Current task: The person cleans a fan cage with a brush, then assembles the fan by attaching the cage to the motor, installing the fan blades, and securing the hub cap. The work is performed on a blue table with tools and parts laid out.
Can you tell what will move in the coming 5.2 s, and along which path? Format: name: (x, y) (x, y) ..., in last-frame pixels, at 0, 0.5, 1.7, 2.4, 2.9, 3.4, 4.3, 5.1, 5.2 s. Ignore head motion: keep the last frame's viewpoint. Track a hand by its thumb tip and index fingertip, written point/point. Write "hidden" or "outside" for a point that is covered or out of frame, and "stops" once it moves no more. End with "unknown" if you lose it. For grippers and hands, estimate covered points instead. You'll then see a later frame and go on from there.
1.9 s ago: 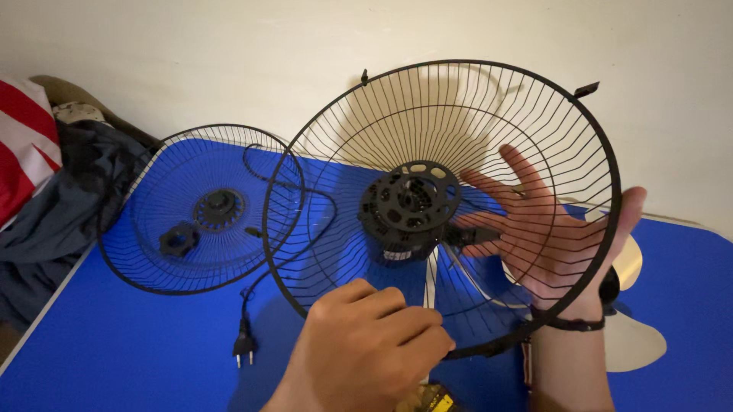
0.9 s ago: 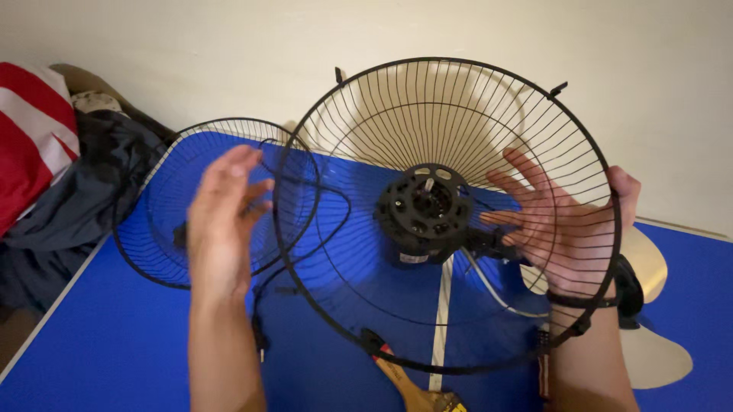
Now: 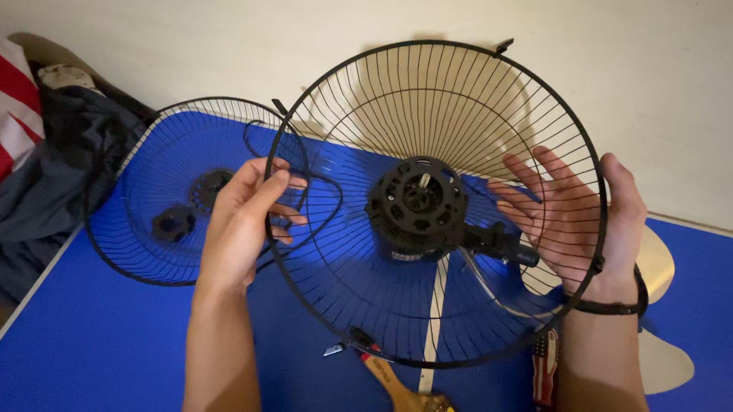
black wire rear fan cage with clips: (429, 199) (434, 200) (418, 213) (413, 226) stops
black fan motor with bracket: (413, 217) (413, 217) (413, 222) (408, 236) stops
left hand: (280, 173)/(289, 171) (293, 180)/(296, 180) (276, 175)/(296, 183) (273, 183)/(285, 177) (272, 183)/(285, 178) (272, 188)/(282, 184) (266, 179)/(267, 156) (264, 173)/(257, 150) (261, 169)/(254, 149)
right hand: (613, 156)/(536, 152) (623, 166)/(549, 155) (522, 255)/(508, 235) (473, 277)/(468, 252) (496, 275)/(487, 246) (493, 263)/(478, 230) (569, 183)/(555, 155) (560, 191)/(537, 178) (569, 185)/(544, 174)

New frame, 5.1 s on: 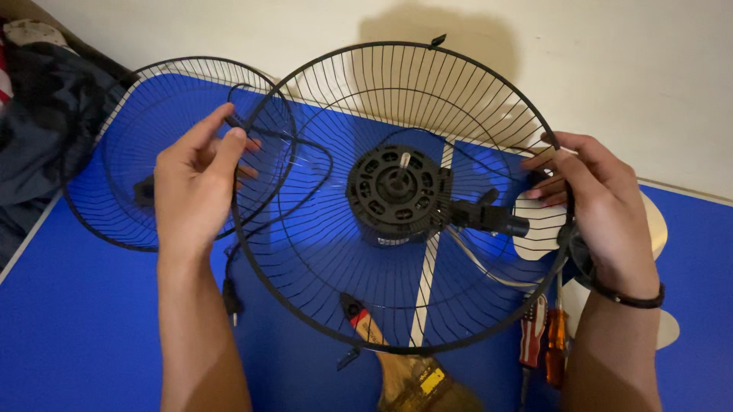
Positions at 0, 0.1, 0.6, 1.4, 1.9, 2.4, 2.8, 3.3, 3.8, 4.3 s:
black plastic lock nut: (144, 191) (144, 191) hidden hidden (176, 181) (147, 155) (235, 177) (394, 181) (373, 165) (364, 145)
left hand: (240, 131)/(233, 105) (235, 126)/(228, 103) (217, 121)/(210, 105) (196, 151)/(176, 131) (193, 190)/(158, 160) (174, 160)/(128, 139) (282, 210)/(217, 107) (404, 219)/(394, 120) (393, 169)/(403, 118) (372, 177)/(357, 120)
right hand: (566, 153)/(541, 138) (576, 145)/(549, 134) (589, 141)/(564, 132) (378, 280)/(377, 214) (205, 373)/(189, 308) (202, 390)/(181, 327) (336, 236)/(337, 172) (393, 184)/(405, 135) (408, 195)/(396, 141) (437, 187)/(430, 148)

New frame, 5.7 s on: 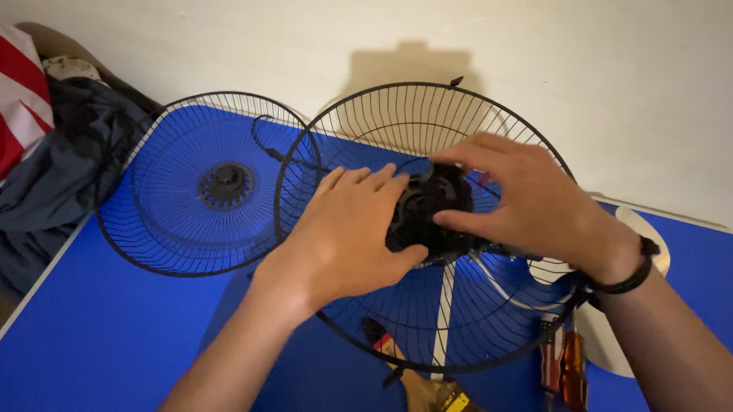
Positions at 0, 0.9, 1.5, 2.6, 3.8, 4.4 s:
black plastic lock nut: (441, 197) (433, 208) (437, 206) (438, 213) stops
left hand: (428, 250)/(407, 166) (420, 270)/(401, 194) (431, 273)/(413, 198) (434, 270)/(419, 207) (430, 269)/(417, 220) (431, 266)/(420, 206)
right hand: (439, 222)/(433, 160) (422, 235)/(421, 187) (415, 220)/(438, 191) (440, 232)/(422, 185) (439, 234)/(424, 189) (432, 233)/(430, 191)

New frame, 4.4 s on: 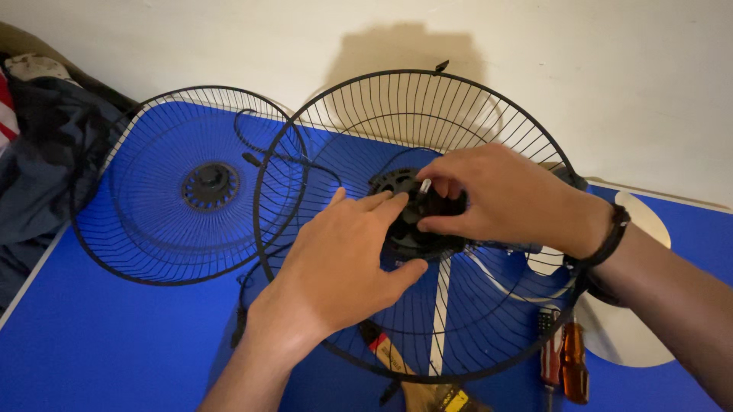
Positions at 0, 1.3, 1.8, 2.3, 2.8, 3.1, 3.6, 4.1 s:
right hand: (421, 228)/(417, 183) (409, 230)/(451, 194) (424, 226)/(419, 184) (408, 226)/(450, 193) (410, 219)/(449, 197) (409, 222)/(428, 175) (411, 226)/(450, 200) (423, 222)/(421, 178)

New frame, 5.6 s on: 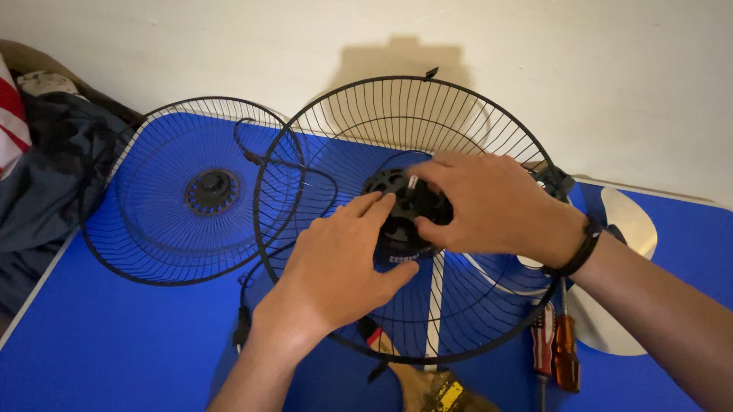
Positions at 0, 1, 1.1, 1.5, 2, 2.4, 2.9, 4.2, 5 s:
left hand: (412, 267)/(386, 195) (412, 262)/(383, 188) (412, 265)/(387, 192) (414, 264)/(389, 228) (415, 259)/(391, 196) (411, 264)/(391, 229) (408, 257)/(382, 195) (408, 268)/(389, 227) (407, 269)/(384, 231)
right hand: (415, 223)/(412, 177) (418, 251)/(403, 233) (426, 239)/(431, 229) (434, 224)/(429, 183) (431, 236)/(438, 220) (436, 222)/(427, 187) (428, 234)/(430, 216) (424, 244)/(435, 234) (421, 235)/(431, 215)

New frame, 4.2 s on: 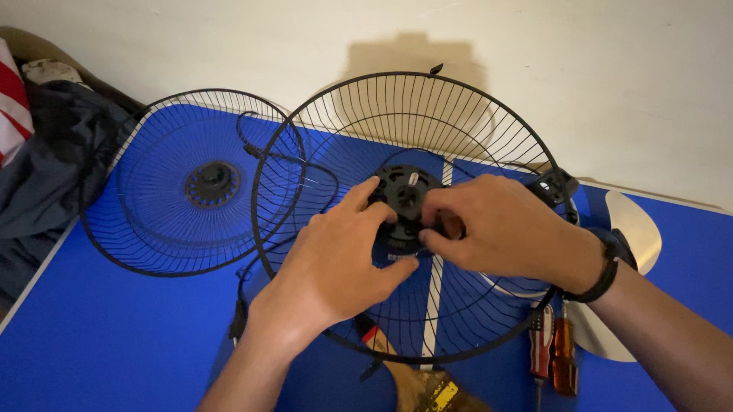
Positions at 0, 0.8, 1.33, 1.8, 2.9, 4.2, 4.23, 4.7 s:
left hand: (410, 265)/(391, 223) (409, 266)/(386, 228) (410, 258)/(389, 207) (400, 241)/(386, 194) (385, 215)/(378, 194) (386, 241)/(370, 181) (386, 241)/(371, 181) (393, 243)/(386, 166)
right hand: (426, 241)/(438, 231) (423, 232)/(435, 212) (431, 223)/(419, 179) (426, 218)/(433, 191) (419, 226)/(442, 192) (415, 227)/(433, 184) (416, 227)/(433, 184) (408, 229)/(428, 188)

